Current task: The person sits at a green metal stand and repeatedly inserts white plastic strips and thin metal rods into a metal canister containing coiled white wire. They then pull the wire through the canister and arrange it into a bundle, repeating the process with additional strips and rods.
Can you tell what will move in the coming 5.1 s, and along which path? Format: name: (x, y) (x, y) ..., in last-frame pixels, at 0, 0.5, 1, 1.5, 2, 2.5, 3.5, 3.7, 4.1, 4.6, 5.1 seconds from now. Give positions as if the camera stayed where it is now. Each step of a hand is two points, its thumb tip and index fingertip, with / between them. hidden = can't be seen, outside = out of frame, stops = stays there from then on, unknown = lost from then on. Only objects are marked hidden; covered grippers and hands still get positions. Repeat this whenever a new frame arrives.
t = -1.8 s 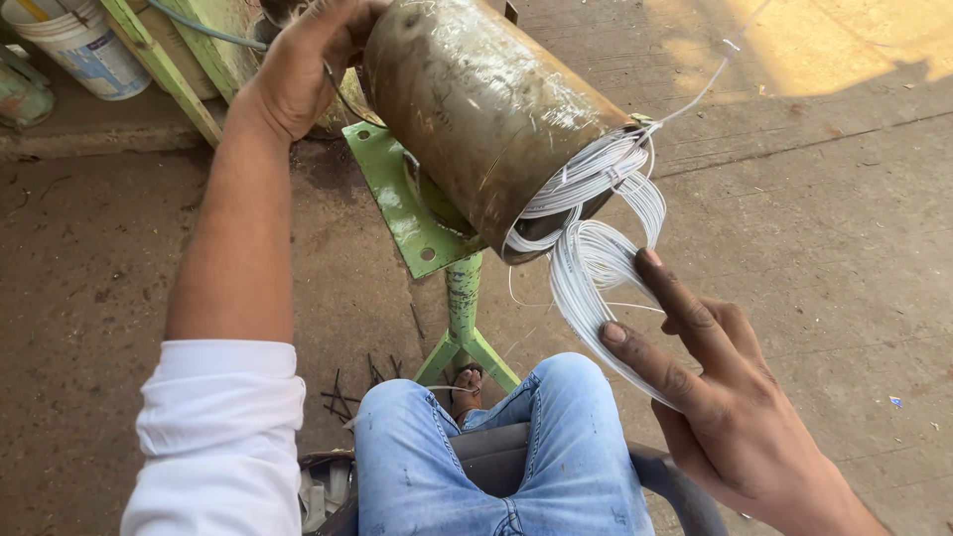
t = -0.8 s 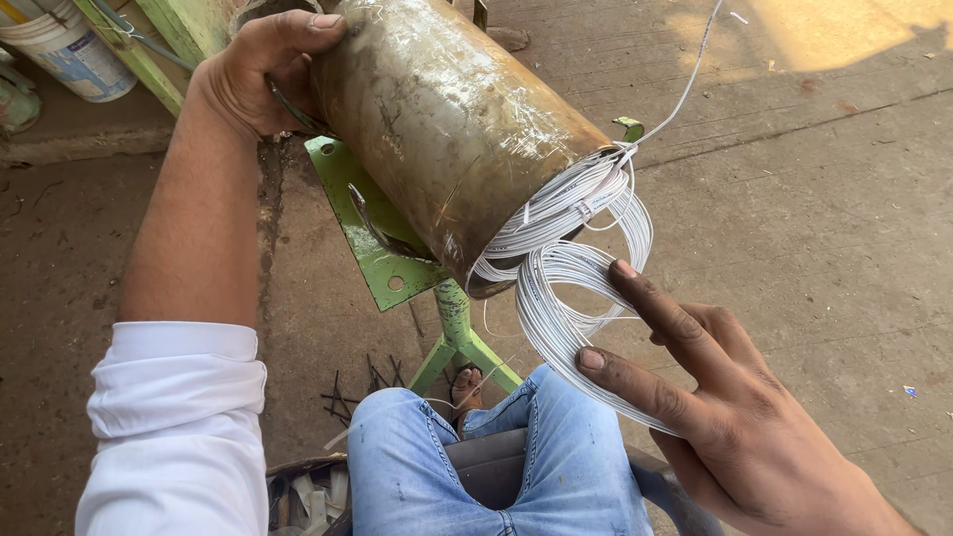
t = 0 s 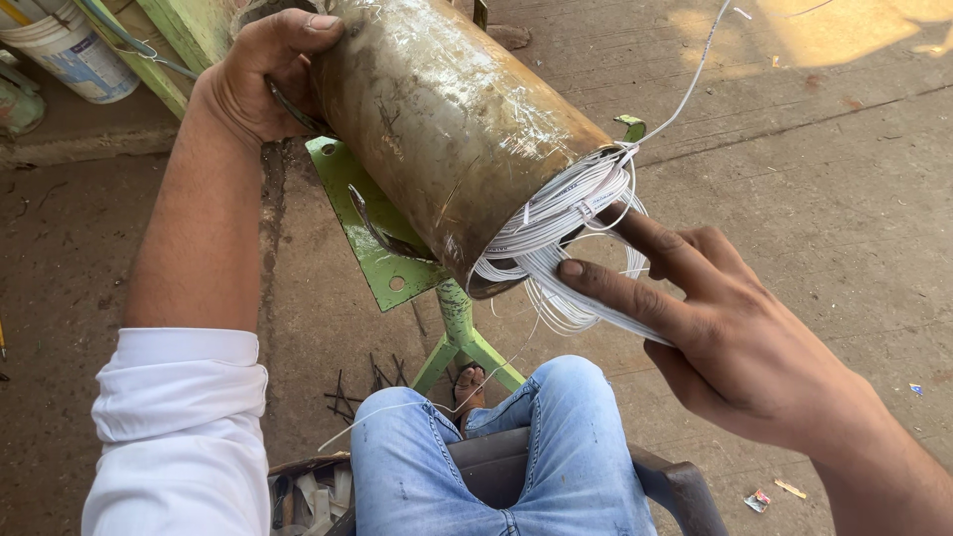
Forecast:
metal canister: (465, 131) (464, 134) (461, 133) (448, 129) (454, 117) (456, 123) (446, 125) (449, 132) (442, 131) (481, 160) (500, 192)
white wire coil: (588, 290) (569, 290) (578, 277) (606, 291) (575, 327) (585, 331) (623, 304) (613, 302) (610, 303) (588, 316) (521, 297)
green swivel cradle: (380, 231) (380, 231) (380, 231) (379, 234) (371, 232) (370, 239) (374, 242) (375, 240) (373, 239) (340, 358) (408, 527)
left hand: (326, 27)/(375, 43) (330, 30)/(379, 44) (327, 29)/(385, 43) (325, 25)/(389, 27) (324, 22)/(394, 25) (303, 28)/(385, 30) (319, 30)/(392, 35) (323, 27)/(390, 45) (308, 13)/(362, 23) (615, 69)/(571, 89) (584, 101)/(583, 117)
right hand: (650, 333)/(565, 263) (631, 318)/(525, 260) (628, 317)/(516, 278) (586, 325)/(478, 277) (602, 282)/(576, 213) (613, 279)/(575, 199) (536, 336)/(500, 260) (526, 326)/(495, 254) (482, 347)/(460, 263) (589, 286)/(569, 208) (567, 249)/(550, 213)

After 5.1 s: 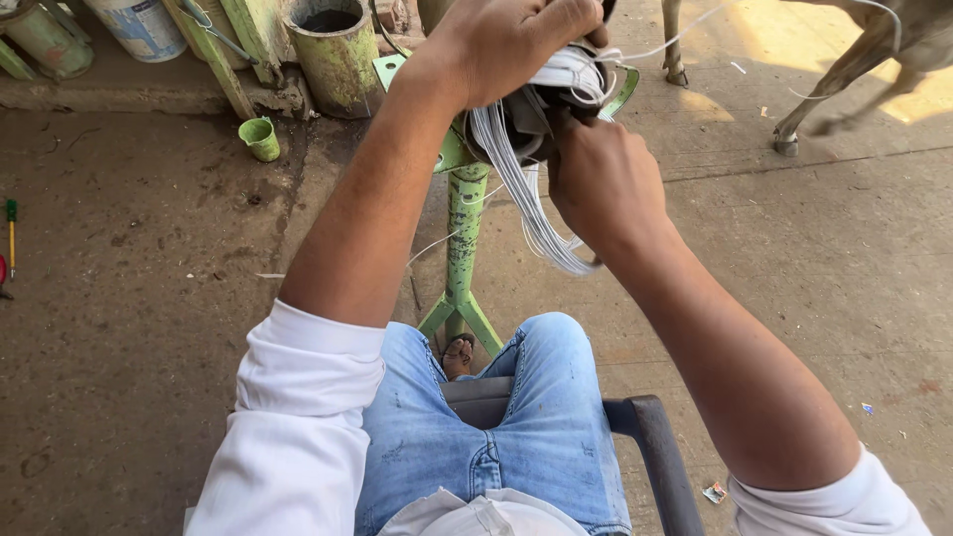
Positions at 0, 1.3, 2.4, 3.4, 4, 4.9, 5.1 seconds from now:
metal canister: (529, 82) (515, 58) (505, 39) (520, 36) (484, 17) (509, 49) (521, 42)
white wire coil: (529, 194) (531, 161) (495, 123) (589, 125) (478, 68) (489, 133) (490, 137)
green swivel cradle: (447, 141) (447, 141) (447, 141) (470, 127) (502, 109) (458, 107) (458, 107)
left hand: (594, 3)/(591, 38) (580, 14)/(584, 35) (531, 210)/(538, 156) (403, 86)/(398, 60) (451, 61)/outside (485, 51)/(493, 23) (515, 66)/(538, 2)
right hand: (568, 153)/(558, 128) (496, 215)/(491, 162) (537, 177)/(543, 132) (604, 128)/(601, 119) (496, 128)/(481, 96) (486, 132)/(497, 108) (481, 133)/(505, 110)

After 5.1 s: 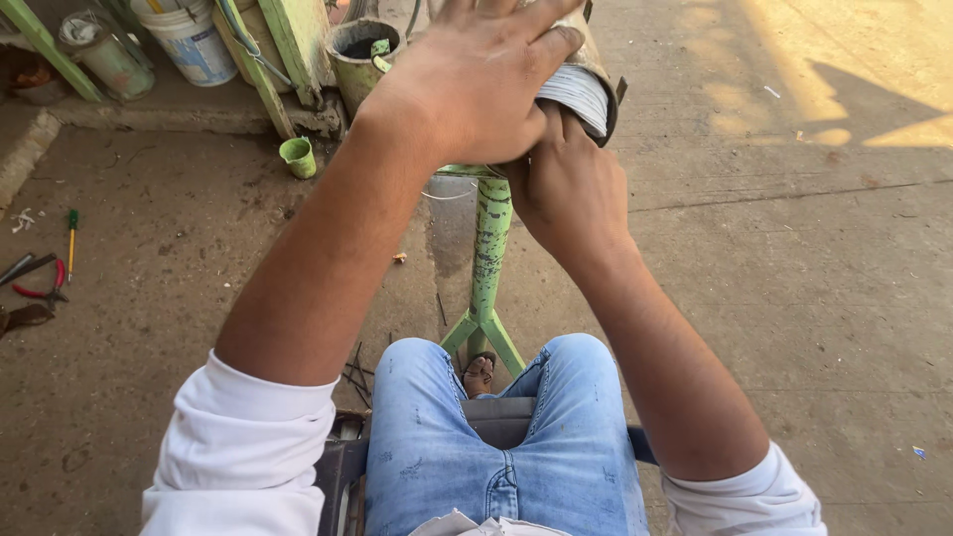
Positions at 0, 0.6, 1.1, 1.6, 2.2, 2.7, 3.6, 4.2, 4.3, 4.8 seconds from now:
metal canister: (551, 67) (554, 86) (540, 71) (540, 71) (540, 71) (540, 71) (540, 71) (536, 64) (536, 58) (517, 63)
white wire coil: (518, 157) (521, 168) (522, 172) (525, 171) (523, 165) (504, 138) (522, 155) (511, 149) stops
green swivel cradle: (499, 161) (499, 161) (499, 161) (499, 161) (499, 161) (499, 161) (499, 161) (499, 161) (469, 130) (488, 139)
left hand: (544, 89)/(568, 29) (638, 32)/(621, 28) (497, 173)/(523, 155) (499, 157)/(513, 150) (500, 200)/(518, 154) (487, 175)/(492, 147) (493, 166)/(506, 147) (445, 111)/(417, 67) (400, 57)/(352, 23) (437, 210)/(398, 162)
right hand: (509, 153)/(533, 132) (517, 190)/(521, 163) (547, 196)/(549, 171) (547, 194)/(552, 168) (523, 190)/(538, 160) (529, 173)/(543, 155) (537, 175)/(536, 153) (534, 180)/(536, 142) (533, 183)/(537, 143) (658, 137)/(657, 116)

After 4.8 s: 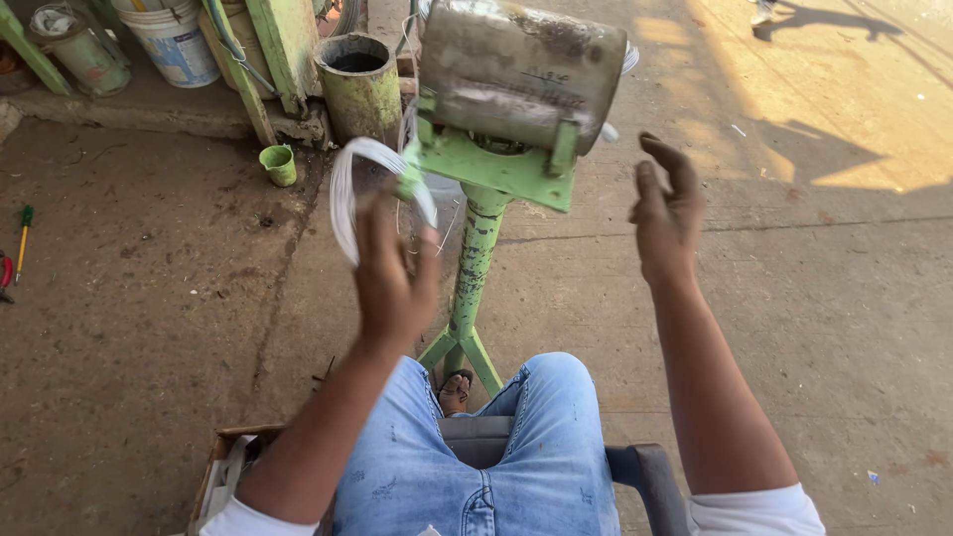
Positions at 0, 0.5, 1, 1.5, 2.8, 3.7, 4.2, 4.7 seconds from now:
white wire coil: (502, 161) (500, 155) (504, 163) (510, 171) (512, 160) (516, 177) (521, 177) (526, 177)
left hand: (426, 224)/(390, 174) (617, 282)/(613, 262) (477, 188)/(499, 137) (492, 186)/(499, 164) (478, 217)/(507, 159) (492, 145)/(494, 138) (487, 149)/(480, 163) (476, 153)/(473, 156)
right hand: (641, 165)/(640, 145) (566, 192)/(549, 165) (530, 207)/(522, 145) (527, 190)/(536, 171) (524, 203)/(523, 161) (548, 151)/(551, 142) (546, 155)/(550, 148) (551, 167)/(550, 150)

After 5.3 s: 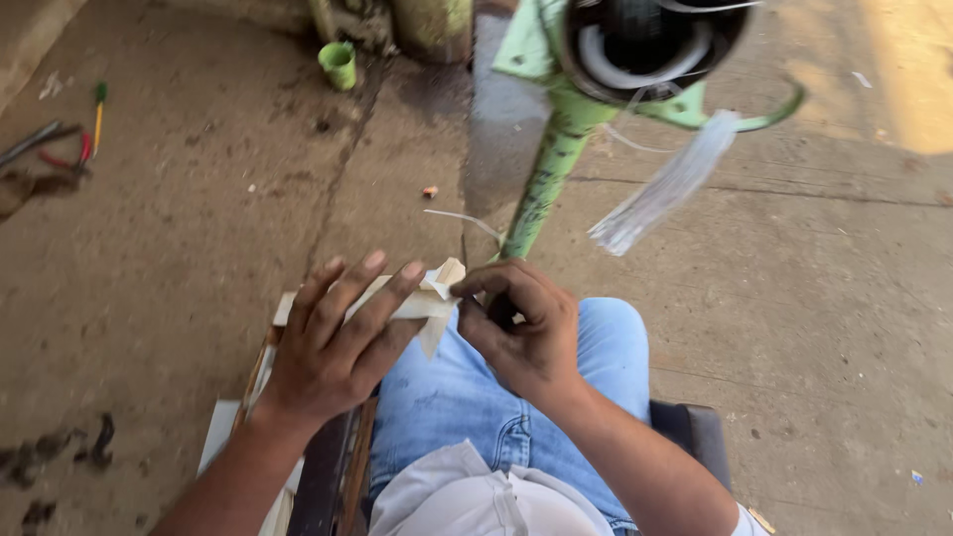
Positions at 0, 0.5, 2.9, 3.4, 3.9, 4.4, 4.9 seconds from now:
bunch of white plastic strips: (417, 298) (256, 333) (358, 286) (429, 330) (472, 222) (497, 179) (518, 160)
thin dark rod: hidden hidden hidden (547, 305) (755, 103) (717, 61) (704, 57)
thin dark rod: hidden hidden hidden (527, 318) (646, 161) (666, 92) hidden
left hand: (414, 319)/(411, 309) (231, 327)/(223, 332) (343, 251)/(337, 256) (511, 334)/(511, 309) (582, 178)/(598, 153) (604, 112)/(619, 81) (616, 81)/(624, 57)
right hand: (470, 303)/(471, 284) (604, 305)/(602, 296) unknown

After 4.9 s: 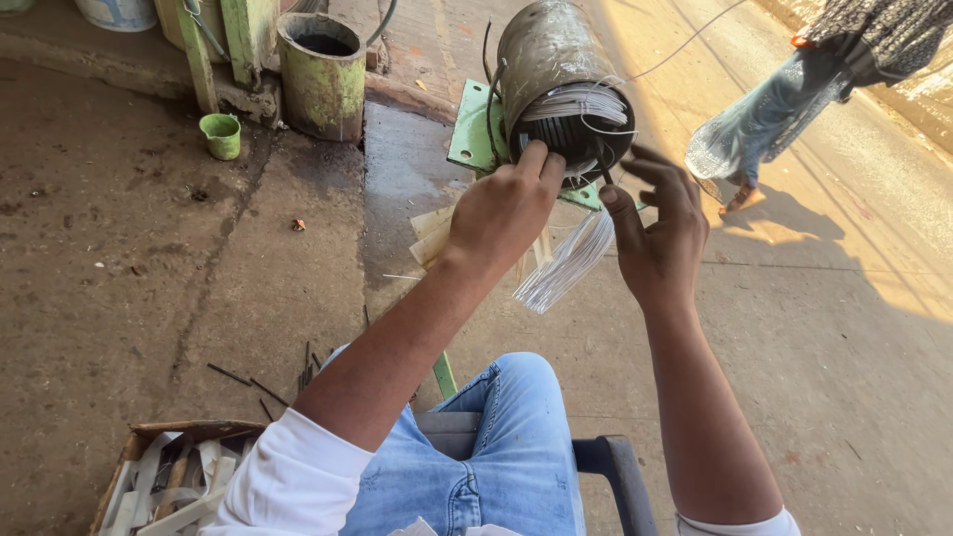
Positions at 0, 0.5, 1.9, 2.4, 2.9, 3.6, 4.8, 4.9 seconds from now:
bunch of white plastic strips: (462, 238) (476, 231) (524, 241) (513, 259) (422, 282) (416, 284) stops
thin dark rod: hidden hidden (552, 191) (584, 196) (545, 172) (537, 171) hidden hidden
left hand: (539, 180)/(544, 163) (541, 180)/(546, 166) (537, 183)/(542, 162) (524, 204)/(540, 159) (513, 217)/(510, 190) (513, 221)/(508, 197) (500, 237)/(496, 197) (497, 240)/(498, 206)
right hand: (594, 192)/(631, 160) (588, 166)/(636, 128) (578, 169)/(605, 145) (595, 205)/(611, 206) (543, 204)/(555, 217) (528, 209)/(536, 221) (512, 196)/(530, 151) (510, 189)/(531, 143)

